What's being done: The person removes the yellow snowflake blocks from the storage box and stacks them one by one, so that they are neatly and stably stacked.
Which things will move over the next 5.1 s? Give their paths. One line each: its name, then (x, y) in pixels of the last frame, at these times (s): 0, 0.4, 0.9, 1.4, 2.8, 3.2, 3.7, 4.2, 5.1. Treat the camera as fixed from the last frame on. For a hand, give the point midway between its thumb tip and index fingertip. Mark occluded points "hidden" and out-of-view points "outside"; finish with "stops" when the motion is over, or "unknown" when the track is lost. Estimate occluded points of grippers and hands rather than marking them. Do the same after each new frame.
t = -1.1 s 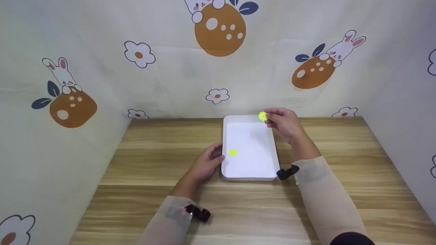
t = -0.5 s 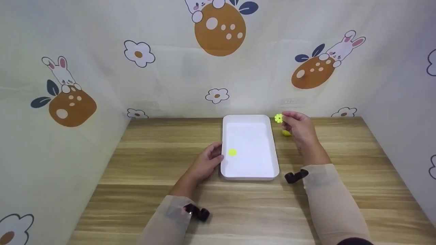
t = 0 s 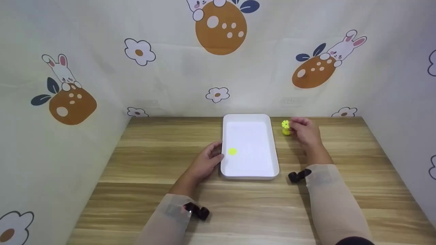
yellow snowflake block: (232, 151) (232, 151) (232, 151) (232, 151) (232, 151) (232, 151) (232, 151) (233, 148) (243, 123)
right hand: (287, 123) (290, 127) (291, 127) (285, 119) (229, 139) (231, 148) (231, 152) (233, 149) (243, 122)

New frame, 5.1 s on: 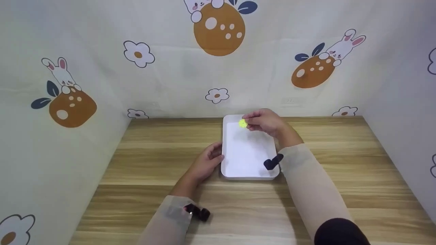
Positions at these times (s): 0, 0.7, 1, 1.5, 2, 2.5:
yellow snowflake block: (243, 123) (279, 119) (287, 121) (289, 127) stops
right hand: (242, 123) (279, 119) (287, 121) (291, 126) stops

